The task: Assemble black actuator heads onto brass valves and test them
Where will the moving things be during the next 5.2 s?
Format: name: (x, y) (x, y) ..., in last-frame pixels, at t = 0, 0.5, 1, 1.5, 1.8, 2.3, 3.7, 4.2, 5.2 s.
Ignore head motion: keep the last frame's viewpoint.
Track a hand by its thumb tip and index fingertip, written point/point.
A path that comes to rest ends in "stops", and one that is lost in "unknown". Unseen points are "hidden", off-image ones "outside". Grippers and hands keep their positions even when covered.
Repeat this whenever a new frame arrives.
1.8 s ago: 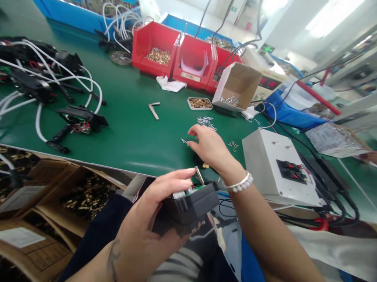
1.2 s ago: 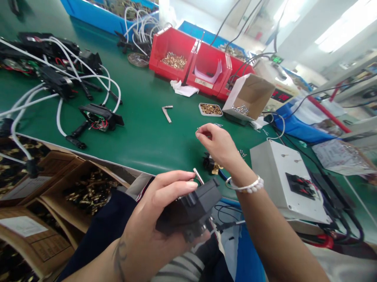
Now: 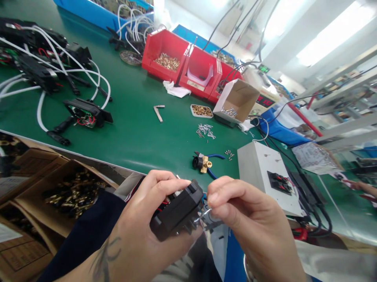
black actuator head with cable: (177, 210) (176, 212) (177, 220) (173, 213) (171, 209) (172, 196) (178, 166) stops
blue-handled cutting pliers: (211, 163) (211, 163) (211, 163) (211, 163) (211, 163) (211, 163) hidden (206, 179) (207, 181)
silver cotter pin: (202, 215) (196, 223) (193, 237) (187, 229) (180, 226) (181, 208) (181, 172) (179, 173) (178, 175)
left hand: (191, 214)/(192, 190) (191, 220)/(194, 192) (193, 226)/(197, 201) (189, 223)/(194, 198) (188, 221)/(193, 195) (189, 205)/(186, 181) (188, 174)/(185, 156) stops
right hand: (208, 202)/(210, 207) (202, 208)/(205, 217) (198, 219)/(199, 231) (193, 210)/(196, 222) (187, 216)/(189, 225) (210, 180)/(212, 163) unknown

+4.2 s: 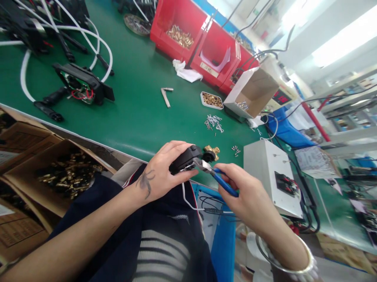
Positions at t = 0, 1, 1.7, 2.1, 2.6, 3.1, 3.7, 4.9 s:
black actuator head with cable: (186, 159) (185, 160) (187, 160) (187, 160) (187, 160) (185, 161) (186, 160) (210, 190)
blue-handled cutting pliers: (217, 175) (217, 177) (265, 161) (250, 161) (261, 164) (219, 172) (218, 173) (256, 208)
silver cotter pin: (189, 166) (188, 168) (190, 166) (190, 166) (190, 167) (189, 167) (189, 167) (202, 203)
left hand: (197, 169)/(196, 148) (194, 168)/(197, 150) (196, 169)/(195, 150) (196, 169)/(195, 149) (196, 169)/(196, 150) (196, 168)/(197, 151) (196, 168)/(195, 150) (215, 236)/(230, 167)
right hand: (229, 177)/(221, 168) (229, 179)/(219, 171) (237, 170)/(230, 161) (238, 172)/(229, 162) (237, 172)/(229, 163) (232, 179)/(222, 170) (226, 180)/(217, 173) (214, 211)/(216, 195)

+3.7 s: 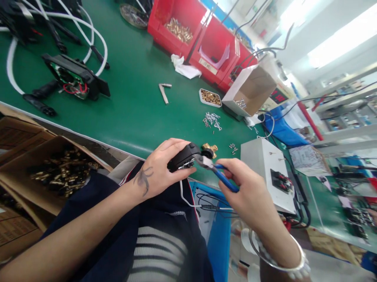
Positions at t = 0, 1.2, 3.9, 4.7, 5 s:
black actuator head with cable: (184, 157) (209, 187) (201, 192) (194, 156) (195, 157)
blue-handled cutting pliers: (217, 170) (252, 204) (231, 183) (233, 173) (229, 174)
silver cotter pin: (188, 164) (211, 204) (226, 206) (198, 163) (198, 165)
left hand: (195, 165)/(194, 147) (213, 232)/(229, 164) (208, 209)/(215, 173) (193, 166)/(198, 146) (194, 166)/(200, 147)
right hand: (224, 177)/(215, 170) (213, 207)/(214, 192) (203, 190)/(203, 169) (244, 174)/(238, 164) unknown

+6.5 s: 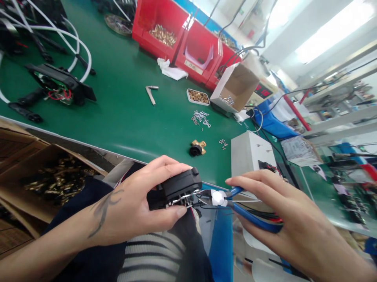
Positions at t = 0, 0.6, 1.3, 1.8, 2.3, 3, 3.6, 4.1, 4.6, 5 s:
black actuator head with cable: (178, 188) (181, 203) (155, 203) (188, 212) (187, 217) (182, 218) (187, 222) (182, 221) (171, 183) (157, 166)
brass valve with black collar: (197, 148) (197, 148) (197, 148) (197, 148) (197, 148) (191, 149) (191, 152) (191, 151) (199, 148) (212, 181)
blue-handled cutting pliers: (236, 204) (245, 217) (306, 186) (215, 159) (221, 159) stops
silver cotter pin: (186, 198) (195, 215) (268, 151) (201, 137) stops
left hand: (180, 203)/(194, 175) (176, 221)/(202, 193) (167, 219)/(172, 193) (180, 230)/(200, 198) (181, 238)/(198, 215) (172, 256)/(177, 204) (174, 249)/(182, 207) (172, 260)/(179, 205) (166, 207)/(168, 163) (154, 157)/(160, 146)
right hand: (239, 202)/(227, 183) (249, 214)/(232, 195) (278, 191)/(270, 179) (208, 162)/(221, 160) (191, 153)/(198, 140) (183, 151)/(195, 136) (183, 150)/(194, 138) (182, 150)/(194, 139) (189, 150)/(199, 140) (234, 184)/(197, 167)

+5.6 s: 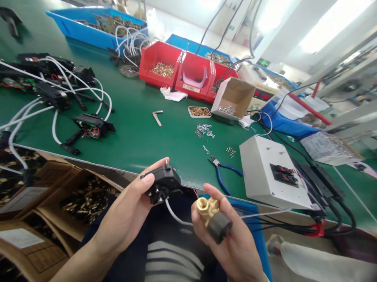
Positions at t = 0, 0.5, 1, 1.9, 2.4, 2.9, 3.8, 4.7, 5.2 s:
black actuator head with cable: (163, 183) (163, 184) (166, 185) (178, 194) (197, 186) (213, 207) (212, 214) (216, 213) (218, 216)
brass valve with black collar: (213, 217) (211, 215) (185, 230) (186, 221) (199, 211) (215, 244) (220, 246) (223, 252) (222, 253)
left hand: (155, 168)/(166, 160) (152, 171)/(164, 159) (154, 179)/(162, 160) (174, 200)/(179, 167) (196, 223)/(187, 172) (199, 231)/(201, 194) (208, 237)/(209, 203) (217, 242)/(210, 198) (217, 240)/(209, 196)
right hand: (227, 194)/(202, 186) (216, 196)/(195, 199) (198, 223)/(177, 214) (187, 231)/(181, 212) (203, 205)/(198, 178) unknown

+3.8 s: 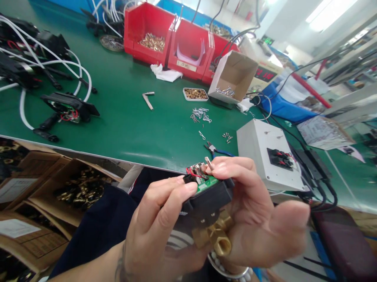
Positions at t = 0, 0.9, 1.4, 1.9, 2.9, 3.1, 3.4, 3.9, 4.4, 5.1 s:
black actuator head with cable: (206, 200) (211, 199) (212, 203) (213, 203) (174, 159) (174, 156) (176, 154) (175, 155) (176, 153) (192, 155)
brass valve with black collar: (213, 233) (216, 239) (215, 239) (215, 239) (181, 180) (181, 176) (183, 175) (182, 175) (182, 174) (193, 176)
silver cotter pin: hidden hidden hidden hidden hidden hidden (209, 121) (206, 117) (203, 119) (190, 161)
left hand: (202, 222)/(203, 188) (210, 227)/(204, 183) (211, 225)/(202, 181) (206, 224)/(200, 182) (178, 184)/(168, 154) (180, 179)/(168, 150) (180, 179)/(170, 149) (180, 179)/(170, 149) (180, 177)/(171, 148) (191, 178)/(185, 146)

